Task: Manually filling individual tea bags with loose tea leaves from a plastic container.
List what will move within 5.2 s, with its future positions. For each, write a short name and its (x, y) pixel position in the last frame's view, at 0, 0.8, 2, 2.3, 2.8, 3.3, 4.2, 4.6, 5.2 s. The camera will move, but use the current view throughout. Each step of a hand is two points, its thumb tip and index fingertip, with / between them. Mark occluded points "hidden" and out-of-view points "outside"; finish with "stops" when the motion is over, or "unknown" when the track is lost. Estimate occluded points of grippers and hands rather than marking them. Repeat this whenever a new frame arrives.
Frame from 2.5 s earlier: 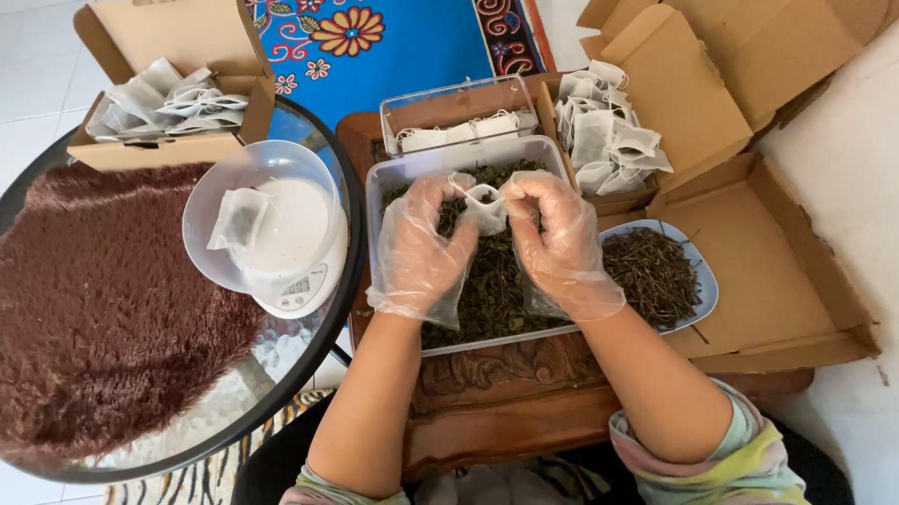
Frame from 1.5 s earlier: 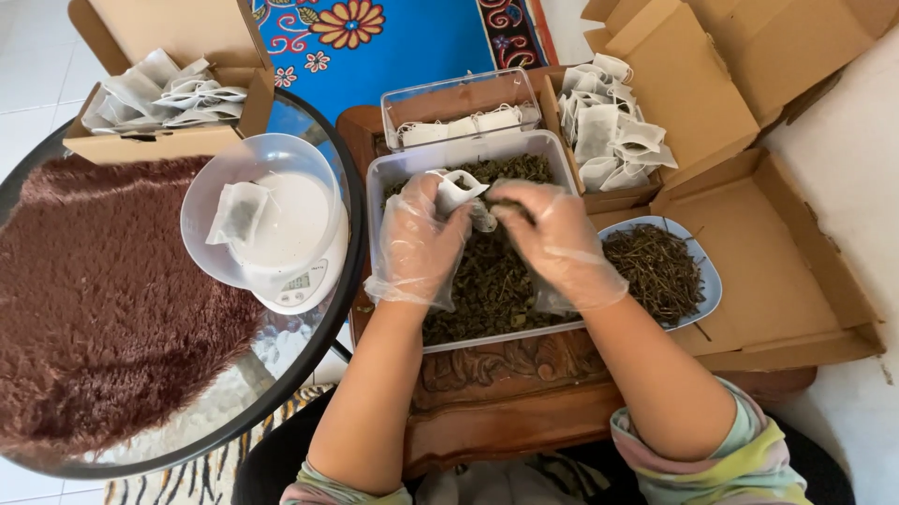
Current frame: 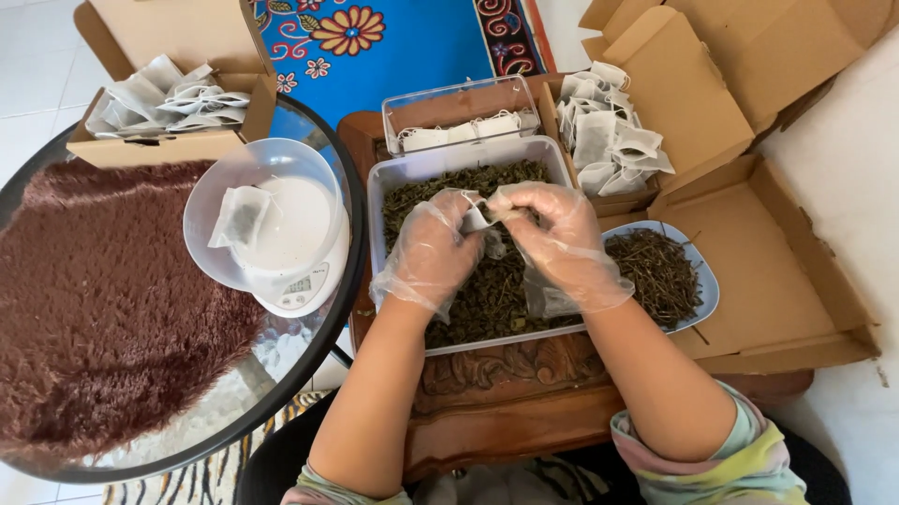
white filled drawstring tea bag: (476, 216) (482, 196) (478, 215) (482, 215) (478, 207) (486, 203) (480, 224) (475, 230) (489, 214)
left hand: (481, 229)/(483, 206) (480, 216)/(476, 190) (477, 204)/(474, 203) (483, 202)/(482, 203) (491, 229)/(486, 202) (496, 227)/(480, 221) (478, 235)/(475, 231) (485, 233)/(489, 225) (489, 217)/(499, 205)
right hand: (498, 210)/(493, 201) (511, 197)/(509, 179) (482, 229)/(476, 219) (487, 226)/(476, 222) (494, 212)/(486, 213) (506, 202)/(497, 202) (489, 220)/(480, 212) (484, 221)/(479, 222) (507, 195)/(495, 194)

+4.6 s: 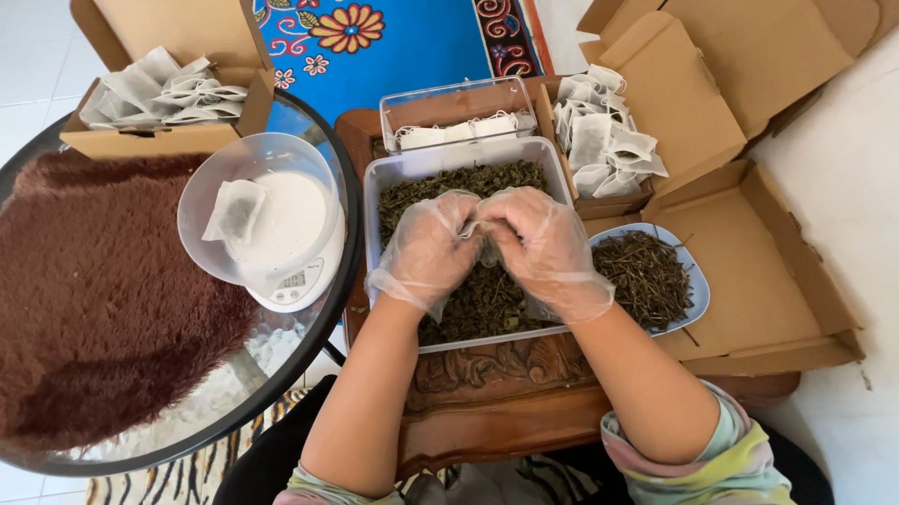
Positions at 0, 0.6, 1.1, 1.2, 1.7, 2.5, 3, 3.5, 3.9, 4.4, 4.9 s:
white filled drawstring tea bag: (472, 229) (486, 213) (504, 190) (498, 194) (509, 203) (502, 198) (498, 215) (501, 202) (353, 168) (298, 198) (298, 198)
left hand: (482, 232)/(486, 224) (486, 216)/(496, 203) (481, 225)/(478, 220) (465, 216)/(470, 205) (450, 217)/(466, 187) (464, 213)/(470, 190) (474, 209)/(473, 199) (488, 273)/(473, 267) (482, 269)/(462, 261) (469, 280)/(459, 281) (466, 266)/(473, 238)
right hand: (481, 219)/(476, 220) (503, 194)/(492, 192) (523, 187)/(527, 190) (518, 196)/(513, 198) (522, 197)/(520, 199) (512, 198)/(509, 199) (506, 206)/(504, 203) (506, 196)/(503, 191) (356, 165)/(362, 148) (451, 232)/(466, 223) (484, 262)/(486, 245)

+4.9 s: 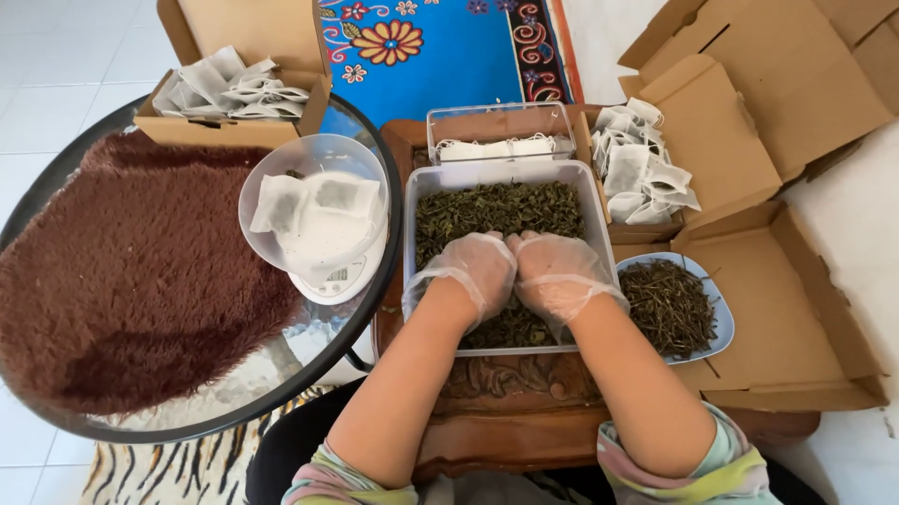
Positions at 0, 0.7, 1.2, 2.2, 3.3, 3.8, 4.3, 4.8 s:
white filled drawstring tea bag: (279, 205) (279, 205) (279, 205) (279, 205) (279, 205) (280, 201) (281, 201) (246, 217)
left hand: (498, 277)/(506, 250) (500, 278)/(502, 257) (499, 278)/(501, 261) (509, 227)/(509, 206) (283, 247)/(241, 220) (312, 264)/(255, 219) (314, 271)/(255, 215) (254, 234)/(241, 232)
right hand: (516, 275)/(519, 258) (517, 269)/(518, 256) (518, 266)/(518, 257) (520, 264)/(519, 247) (315, 199)/(333, 197) (270, 213)/(305, 196) (271, 216)/(281, 189) (229, 189)/(243, 191)

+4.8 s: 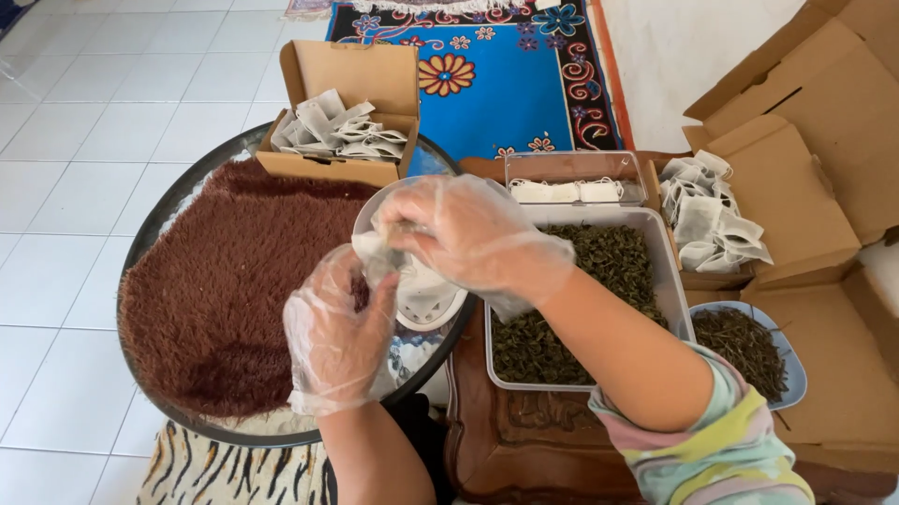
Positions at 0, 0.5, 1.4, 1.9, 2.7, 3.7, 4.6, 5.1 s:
white filled drawstring tea bag: (375, 254) (351, 272) (348, 259) (357, 252) (358, 256) (488, 270) (764, 171) hidden
left hand: (390, 271)/(377, 269) (353, 285)/(339, 274) (347, 282)/(328, 274) (355, 277)/(342, 269) (363, 288)/(338, 271) (483, 293)/(476, 265) (600, 359)/(585, 327) (597, 352)/(584, 322)
right hand: (383, 235)/(391, 237) (413, 229)/(434, 257) (378, 246)/(388, 241) (382, 257)/(394, 241) (388, 242)/(392, 242) (523, 272)/(506, 247) (806, 162)/(791, 180) (741, 209)/(735, 205)

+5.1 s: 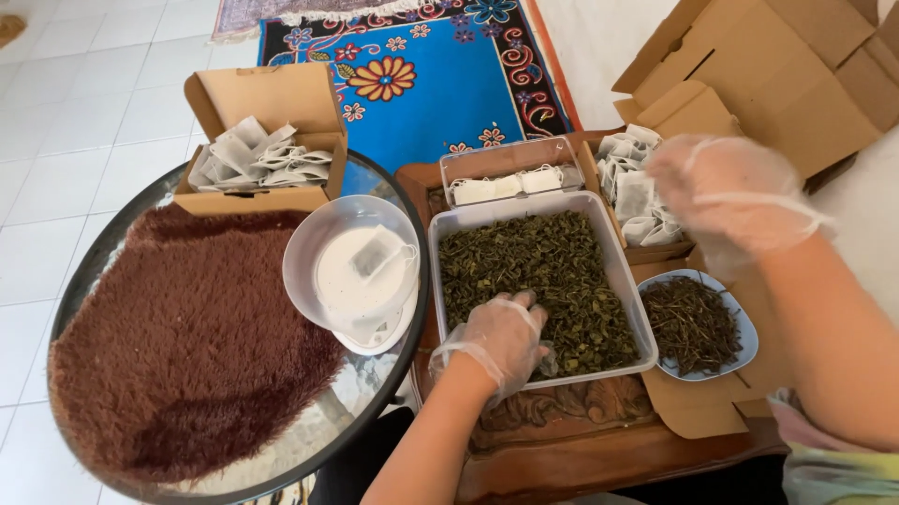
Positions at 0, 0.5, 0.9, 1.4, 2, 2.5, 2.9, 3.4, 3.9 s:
white filled drawstring tea bag: (375, 254) (375, 254) (412, 265) (460, 279) (518, 297) (498, 275) (498, 279) (502, 275) (505, 275)
left hand: (550, 350)/(536, 320) (517, 330)/(512, 332) (524, 350)/(507, 327) (523, 333)/(504, 318) (516, 324)/(498, 311) (509, 291)/(500, 274) (514, 290)/(507, 275) (515, 288)/(509, 270) (519, 295)/(511, 280)
right hand: (659, 188)/(655, 184) (391, 255)/(389, 256) (372, 271)/(364, 257) (354, 275)/(356, 270) (527, 303)/(522, 288) (505, 279)/(500, 253) (505, 285)/(497, 270) (512, 275)/(511, 270) (512, 280)/(515, 274)

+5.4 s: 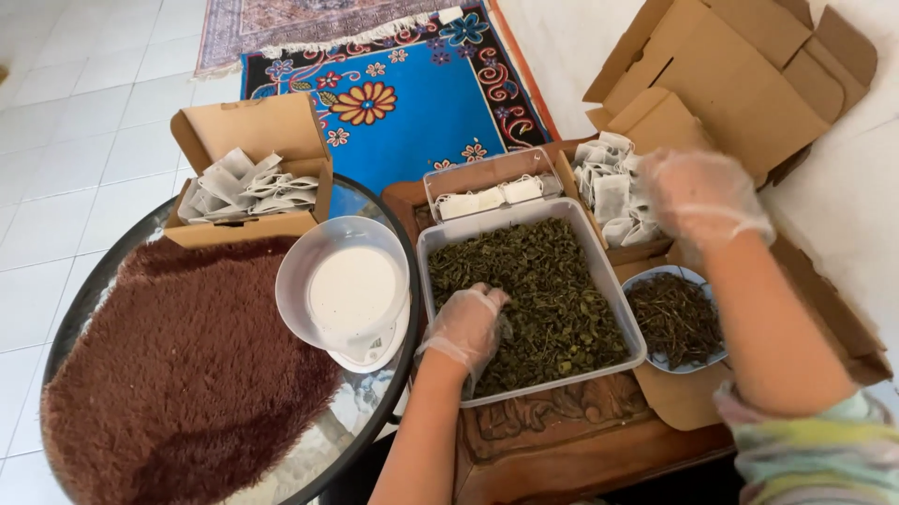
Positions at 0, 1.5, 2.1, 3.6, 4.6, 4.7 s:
left hand: (471, 327)/(504, 300) (516, 355)/(509, 317) (500, 342)/(496, 311) (503, 331)/(503, 333) (509, 319)/(498, 298) (507, 322)/(494, 301)
right hand: (655, 172)/(658, 195) (519, 309)/(518, 254) (534, 358)/(511, 286) (547, 306)/(532, 290) (501, 261)/(494, 256) (480, 228)/(481, 230)

